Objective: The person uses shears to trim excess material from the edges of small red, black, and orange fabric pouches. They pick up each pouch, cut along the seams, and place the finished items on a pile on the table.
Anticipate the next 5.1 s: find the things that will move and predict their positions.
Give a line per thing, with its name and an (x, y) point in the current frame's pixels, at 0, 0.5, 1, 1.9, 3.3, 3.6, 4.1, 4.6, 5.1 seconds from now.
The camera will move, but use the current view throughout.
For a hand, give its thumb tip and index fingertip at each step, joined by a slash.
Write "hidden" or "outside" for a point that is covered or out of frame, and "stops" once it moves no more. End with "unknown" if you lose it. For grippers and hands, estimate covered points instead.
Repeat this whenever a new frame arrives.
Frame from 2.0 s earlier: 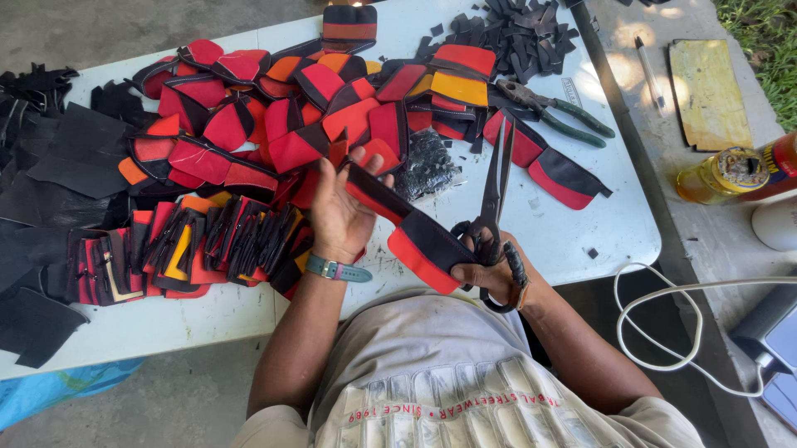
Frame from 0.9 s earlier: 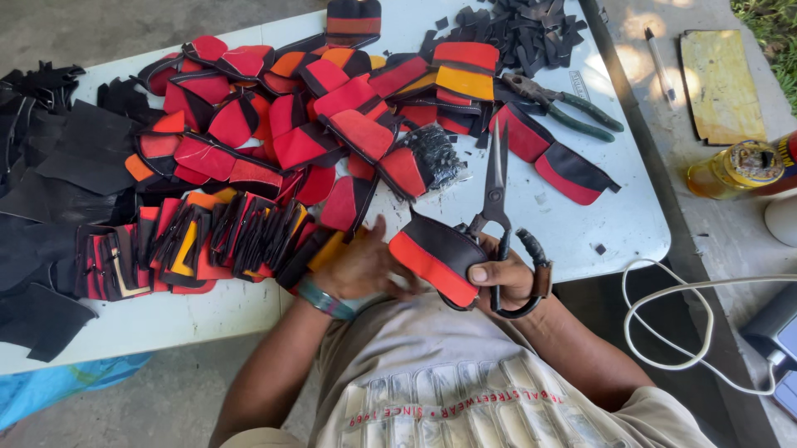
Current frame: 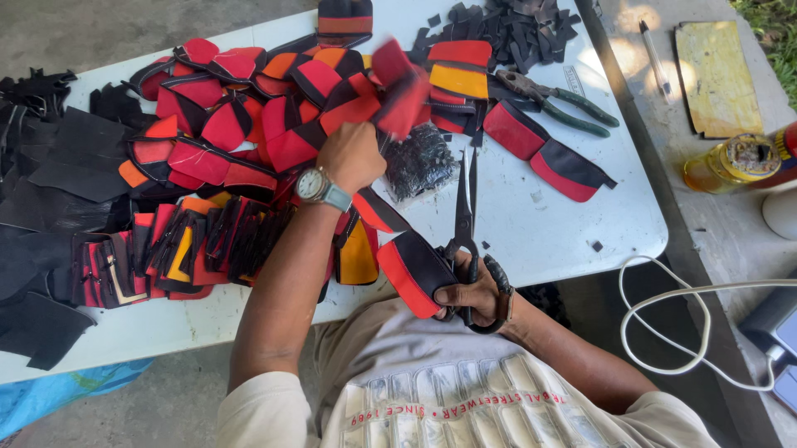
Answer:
large black-handled shears: (464, 234) (468, 236) (458, 246) (454, 247) (495, 221) (466, 157) (452, 218) (473, 192) (466, 187)
red pouch pair with black trim: hidden hidden hidden (397, 141) (409, 156) (423, 162) (376, 161) stops
chain of red, orange and black pouches: (401, 90) (451, 110) stops
left hand: (374, 153)/(368, 147) (342, 211)/(368, 198) (380, 204)/(376, 143) (390, 222)/(394, 154) (389, 201)/(391, 157) (411, 206)/(411, 166) (396, 204)/(390, 149) stops
right hand: (439, 297)/(434, 272) (438, 313)/(420, 273) (444, 296)/(439, 283) (462, 286)/(462, 290) (471, 239)/(499, 234) (425, 196)/(452, 181) (452, 220)/(474, 208) (495, 200)/(516, 191) (495, 196)/(508, 190)

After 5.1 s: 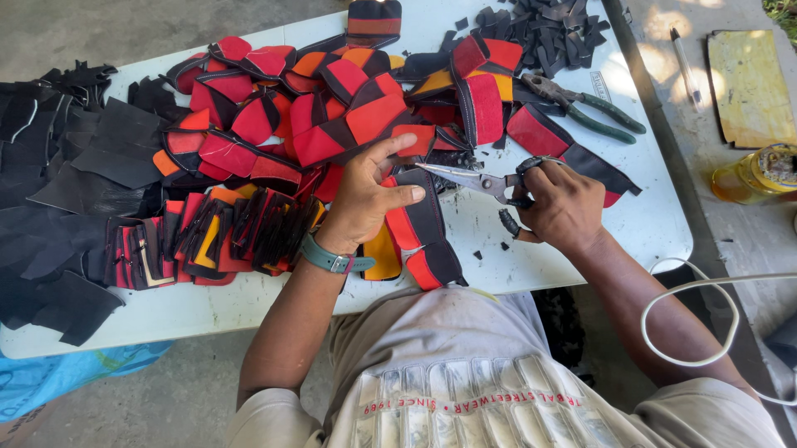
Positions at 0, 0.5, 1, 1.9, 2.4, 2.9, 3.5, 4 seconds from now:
large black-handled shears: (491, 184) (491, 217) (490, 207) (488, 211) (484, 246) (491, 244) (497, 228) (529, 280)
orange-red and black pouch pair: (422, 236) (425, 236) (423, 239) (424, 240) (417, 244) (411, 235) (411, 234) (569, 157)
red pouch pair with black trim: (415, 139) (432, 137) (429, 139) (428, 142) (429, 176) stops
left hand: (420, 196)/(415, 140) (416, 205)/(415, 146) (416, 213)/(421, 153) (414, 215)/(417, 151) (393, 208)/(376, 188) (399, 220)/(403, 217) (398, 220)/(404, 219) (514, 103)/(500, 100)
right hand: (519, 195)/(533, 188) (498, 239)/(520, 225) (498, 229)/(516, 216) (492, 234)/(515, 224) (484, 266)/(504, 253) (500, 265)/(512, 242) (504, 241)/(513, 231) (513, 290)/(536, 285)

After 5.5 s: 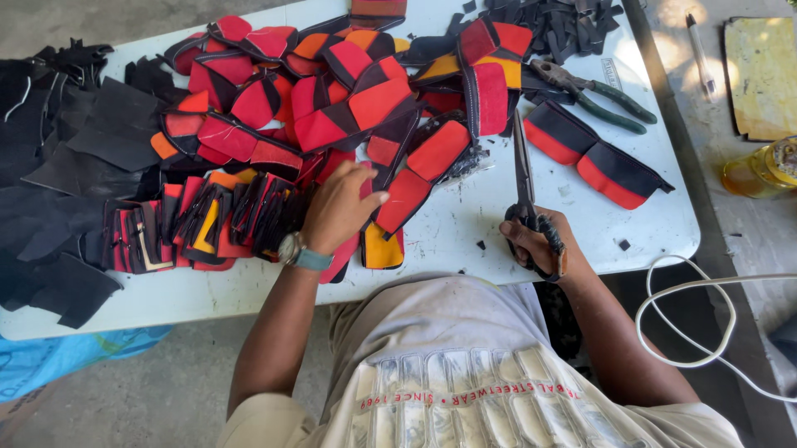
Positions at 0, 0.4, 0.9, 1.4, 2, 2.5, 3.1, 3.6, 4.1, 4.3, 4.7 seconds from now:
large black-handled shears: (526, 205) (532, 202) (528, 206) (506, 239) (514, 137) (524, 131) (496, 248) stops
red pouch pair with black trim: (420, 175) (434, 172) (429, 191) (414, 205) (472, 197) (467, 210) (462, 201) (475, 199) (474, 197) (454, 207) (470, 203)
chain of red, orange and black pouches: (487, 97) (487, 97) (483, 127) (457, 149) (479, 131) (447, 155) (443, 139) (442, 128) (436, 130) (436, 140) (430, 129)
left hand: (384, 198)/(372, 175) (453, 128)/(439, 122) (410, 166)/(410, 146) (398, 183)/(396, 160) (440, 192)/(454, 166) (427, 203)/(424, 150) (438, 204)/(430, 152) (441, 202)/(436, 160) (438, 193)/(429, 148) (424, 171)/(424, 155) (424, 167)/(424, 161)
right hand: (502, 226)/(518, 236) (506, 224)/(521, 236) (506, 229)/(519, 239) (504, 267)/(522, 272) (505, 160)/(483, 172) (481, 166)/(496, 175) (513, 284)/(512, 299) (518, 268)/(512, 292) (506, 274)/(502, 294) stops

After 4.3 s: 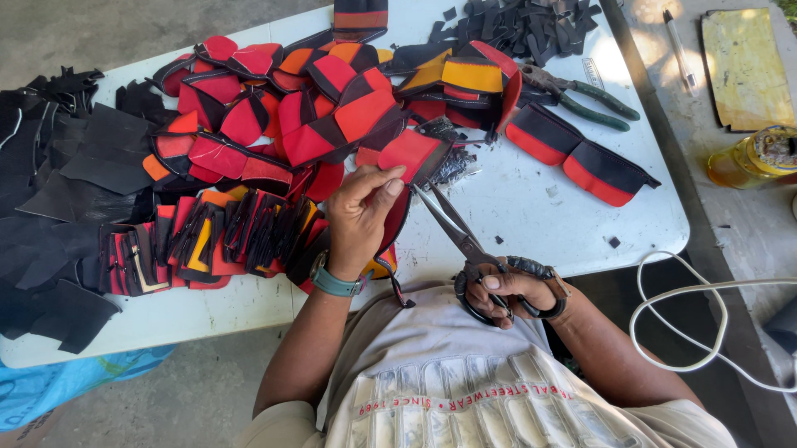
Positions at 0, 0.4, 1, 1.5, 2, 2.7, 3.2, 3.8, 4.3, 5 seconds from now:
large black-handled shears: (473, 253) (474, 252) (474, 251) (468, 245) (488, 233) (471, 234) (468, 225) (471, 217) (486, 249) (471, 202)
red pouch pair with black trim: (391, 234) (392, 235) (392, 235) (389, 237) (374, 241) (375, 241) (380, 243) (379, 244) (373, 227) (377, 236)
chain of red, orange and black pouches: (415, 152) (406, 142) (406, 142) (405, 145) (402, 141) (447, 169) (450, 170) (449, 169) (440, 163) (433, 171)
left hand: (402, 184)/(400, 168) (401, 181)/(399, 175) (400, 183)/(399, 177) (400, 184)/(397, 179) (395, 206)/(379, 144) (390, 203)/(381, 163) (395, 203)/(386, 164) (393, 203)/(388, 163) (374, 188)/(367, 181) (383, 190)/(376, 184)
right hand: (492, 281)/(490, 299) (493, 281)/(492, 301) (493, 276)/(491, 298) (491, 262)/(490, 290) (475, 257)/(508, 253) (467, 252)/(495, 238) (476, 246)/(493, 226) (482, 227)/(506, 217) (480, 283)/(494, 279) (437, 219)/(465, 201)

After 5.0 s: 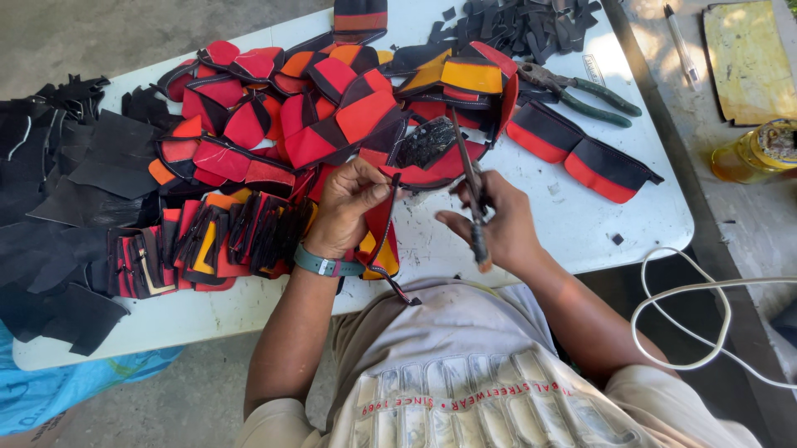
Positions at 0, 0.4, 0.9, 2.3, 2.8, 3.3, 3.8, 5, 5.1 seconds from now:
large black-handled shears: (474, 199) (465, 149) (468, 129) (475, 232) (473, 231) (486, 216) (465, 249) (523, 251) (525, 242)
red pouch pair with black trim: (381, 234) (383, 235) (394, 235) (369, 213) (373, 209) (369, 205) (520, 178) (584, 153) (584, 153)
chain of red, orange and black pouches: (436, 168) (426, 175) (428, 173) (435, 190) (435, 190) (435, 190) (435, 190) (463, 178) (463, 177)
left hand: (387, 188)/(379, 182) (395, 201)/(390, 170) (406, 198)/(393, 186) (372, 203)/(369, 203) (377, 205)/(381, 204) (368, 200)/(373, 199) (497, 132)/(479, 116) (481, 180)/(470, 140) (490, 160)/(478, 138)
right hand: (440, 217)/(469, 198) (422, 186)/(443, 175) (426, 174)/(445, 169) (473, 254)/(490, 236) (483, 248)/(494, 227) (487, 234)/(499, 228) (471, 267)/(488, 252) (520, 275)/(539, 267) (520, 267)/(543, 265)

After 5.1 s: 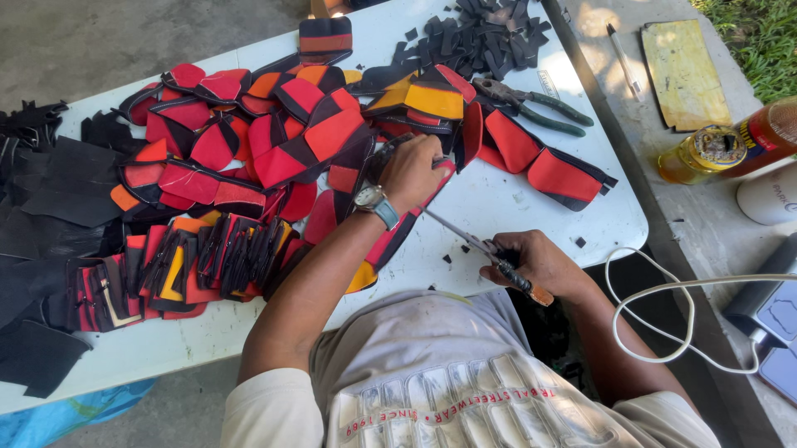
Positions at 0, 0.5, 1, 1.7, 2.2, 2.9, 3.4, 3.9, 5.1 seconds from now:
large black-handled shears: (487, 250) (462, 246) (431, 245) (448, 260) (442, 258) (442, 260) (438, 258) (441, 254) (442, 261)
chain of red, orange and black pouches: (426, 189) (398, 195) (387, 209) (372, 209) stops
left hand: (450, 172)/(437, 152) (386, 222)/(375, 165) (384, 253)/(378, 181) (369, 253)/(365, 186) (368, 215)/(363, 183) (366, 202)/(362, 190) (361, 202)/(359, 194) (363, 202)/(358, 197) (367, 208)/(365, 201)
right hand: (483, 275)/(504, 271) (451, 267)/(475, 284) (418, 264)/(442, 278) (464, 279)/(462, 302) (463, 271)/(458, 301) (466, 269)/(461, 304) (458, 272)/(457, 300) stops

